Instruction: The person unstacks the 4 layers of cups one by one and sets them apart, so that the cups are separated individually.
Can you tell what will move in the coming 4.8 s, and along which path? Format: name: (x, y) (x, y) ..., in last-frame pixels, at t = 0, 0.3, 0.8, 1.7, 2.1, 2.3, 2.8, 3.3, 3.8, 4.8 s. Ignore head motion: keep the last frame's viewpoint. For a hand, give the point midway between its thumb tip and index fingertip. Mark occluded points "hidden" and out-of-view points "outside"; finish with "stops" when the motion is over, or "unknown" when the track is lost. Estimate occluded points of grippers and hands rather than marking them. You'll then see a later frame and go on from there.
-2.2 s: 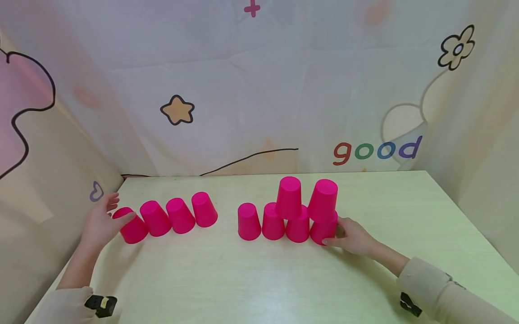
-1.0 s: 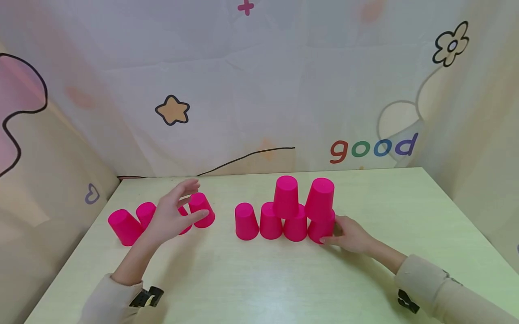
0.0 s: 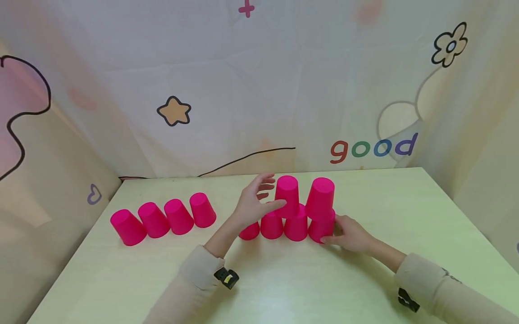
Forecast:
pink plastic cup: (287, 195) (288, 197) (273, 200) (199, 214) (176, 222) (164, 228) (149, 234) (144, 238) (147, 232) (147, 232)
left hand: (281, 186) (290, 188) (276, 192) (206, 204) (184, 213) (173, 217) (156, 223) (151, 227) (150, 212) (247, 201)

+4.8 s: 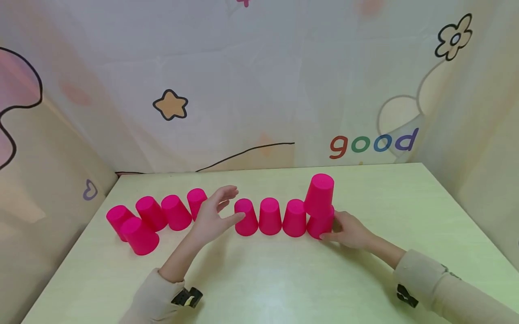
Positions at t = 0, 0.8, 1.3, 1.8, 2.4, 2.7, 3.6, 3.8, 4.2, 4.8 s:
pink plastic cup: (319, 195) (319, 195) (319, 193) (311, 193) (287, 196) (262, 199) (191, 211) (178, 216) (166, 222) (179, 223)
pink plastic cup: (176, 212) (176, 212) (176, 212) (176, 212) (176, 212) (176, 212) (178, 211) (178, 210) (179, 209) (178, 193)
left hand: (245, 198) (308, 189) (319, 188) (312, 188) (288, 191) (266, 194) (197, 205) (184, 210) (173, 212) (170, 219)

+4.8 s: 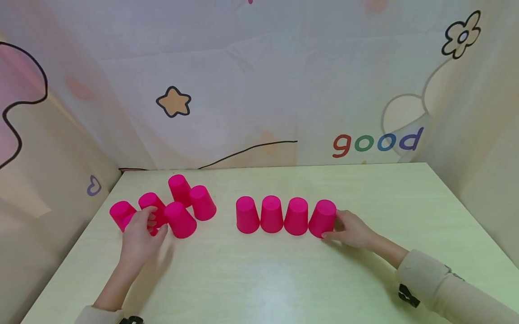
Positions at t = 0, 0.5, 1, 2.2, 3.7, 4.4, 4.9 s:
pink plastic cup: (181, 220) (188, 229) (182, 223) (171, 221) (167, 228) stops
pink plastic cup: (247, 214) (247, 214) (247, 214) (215, 223) (198, 222) stops
left hand: (172, 215) (195, 205) (239, 201) (221, 209) (256, 193) (276, 202) (268, 203)

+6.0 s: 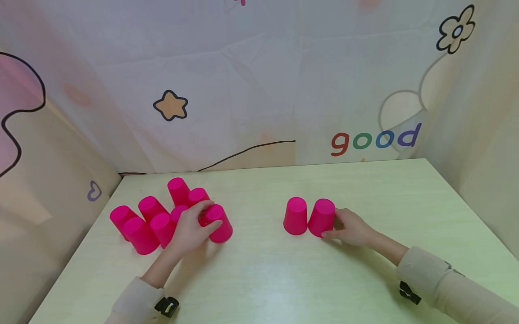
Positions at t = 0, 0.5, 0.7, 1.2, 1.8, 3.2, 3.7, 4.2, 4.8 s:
pink plastic cup: (219, 223) (215, 223) (215, 220) (215, 220) (215, 220) (215, 220) (215, 220) (205, 210) (204, 207)
pink plastic cup: (296, 216) (296, 216) (296, 216) (296, 216) (296, 216) (286, 217) (257, 218) (240, 218) (240, 219)
left hand: (223, 209) (220, 207) (225, 203) (260, 198) (286, 200) (291, 208) (261, 208) (245, 209) (244, 211)

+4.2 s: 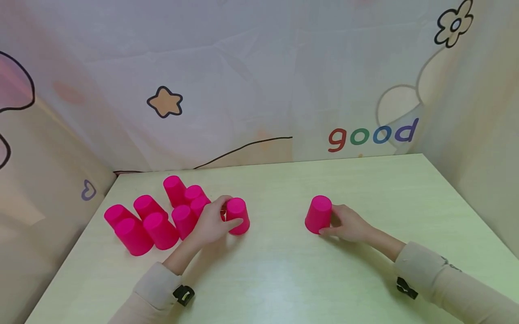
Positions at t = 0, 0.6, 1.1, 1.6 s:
pink plastic cup: (319, 214) (318, 214) (301, 203) (264, 193)
right hand: (317, 220) (316, 211) (299, 197) (263, 186)

